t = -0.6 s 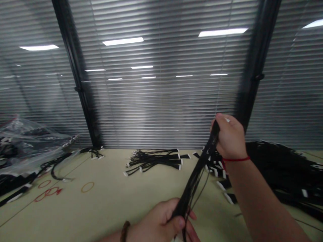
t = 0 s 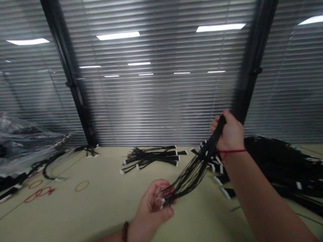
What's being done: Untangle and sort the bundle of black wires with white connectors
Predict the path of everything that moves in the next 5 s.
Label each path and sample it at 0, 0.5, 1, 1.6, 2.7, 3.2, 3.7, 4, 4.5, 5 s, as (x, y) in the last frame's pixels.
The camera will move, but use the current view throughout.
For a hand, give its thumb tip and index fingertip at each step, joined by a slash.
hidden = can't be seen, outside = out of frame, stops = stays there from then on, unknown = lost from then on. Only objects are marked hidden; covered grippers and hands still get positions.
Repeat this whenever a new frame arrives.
black wire bundle with white connectors: (198, 165) (197, 164) (195, 161) (193, 145) (189, 152) (191, 147) (194, 164) (194, 155) (195, 142) (199, 174)
left hand: (174, 213)/(169, 187) (166, 188)/(163, 185) (171, 194)/(164, 189) (149, 170)/(150, 170) (148, 167)/(151, 171) (145, 165)/(146, 165) (162, 194)/(169, 197) (152, 175)/(157, 176) (150, 184)/(149, 187) outside/(153, 219)
right hand: (225, 108)/(218, 113) (222, 111)/(214, 115) (207, 113)/(211, 111) (205, 112)/(210, 110) (193, 125)/(195, 121) (194, 124)/(193, 122) (199, 116)/(195, 118) (205, 114)/(198, 115) (212, 114)/(203, 114) (201, 124)/(192, 121)

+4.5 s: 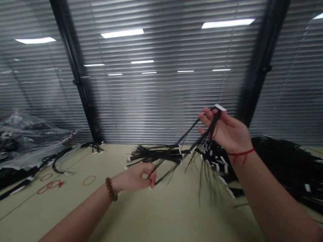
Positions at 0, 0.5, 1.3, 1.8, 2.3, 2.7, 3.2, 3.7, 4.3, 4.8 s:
black wire bundle with white connectors: (202, 140) (207, 171) (204, 161) (203, 172) (205, 158) (203, 163) (182, 160) (137, 134) (162, 127) (151, 153)
left hand: (155, 180)/(155, 183) outside/(161, 213) (141, 156)/(137, 163) (190, 162)/(194, 161) (175, 140)/(176, 131) (171, 144)/(176, 140) (166, 130)/(172, 121) (102, 110)/(106, 104) (133, 121)/(133, 114) (131, 117)/(130, 125)
right hand: (220, 112)/(211, 112) (208, 123)/(199, 119) (209, 129)/(207, 140) (196, 136)/(195, 151) (183, 130)/(186, 139) (180, 131)/(182, 142) (174, 148)/(168, 151) (181, 157)/(173, 157) unknown

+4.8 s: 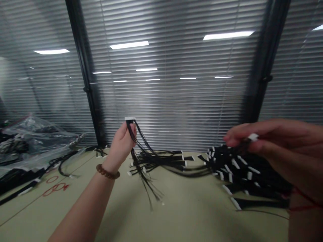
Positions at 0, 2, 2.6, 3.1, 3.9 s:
black wire bundle with white connectors: (156, 158) (186, 220) (174, 226) (176, 219) (173, 216)
right hand: (240, 143)/(236, 136) (176, 185)/(176, 191) (171, 236)/(173, 229) (168, 203)/(173, 215) (169, 204)/(170, 205)

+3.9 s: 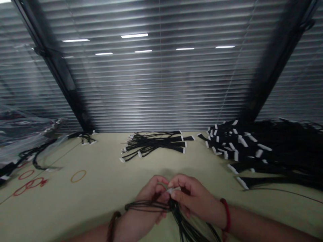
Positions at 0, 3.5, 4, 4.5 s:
left hand: (172, 191)/(169, 190) (175, 192)/(178, 192) (173, 191)/(177, 190) (171, 190)/(175, 188)

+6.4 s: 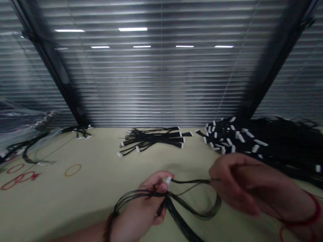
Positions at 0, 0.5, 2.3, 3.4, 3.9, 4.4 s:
black wire bundle with white connectors: (170, 202) (171, 202) (173, 214) (175, 224) (174, 216) (176, 222)
left hand: (172, 180)/(172, 181) (173, 184)/(174, 184) (166, 195)/(170, 191) (178, 201)/(184, 196) (175, 192)/(179, 190) (178, 200)/(181, 193)

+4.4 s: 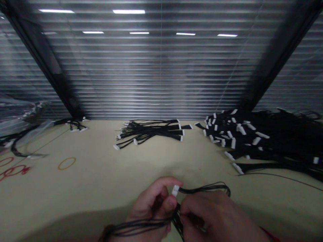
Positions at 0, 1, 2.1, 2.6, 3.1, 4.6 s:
black wire bundle with white connectors: (176, 215) (171, 200) (177, 215) (165, 190) (170, 201) (171, 198)
left hand: (177, 194)/(181, 186) (172, 180)/(171, 178) (176, 198)/(180, 189) (165, 173)/(164, 169) (170, 177)/(169, 176) (169, 177)/(171, 174)

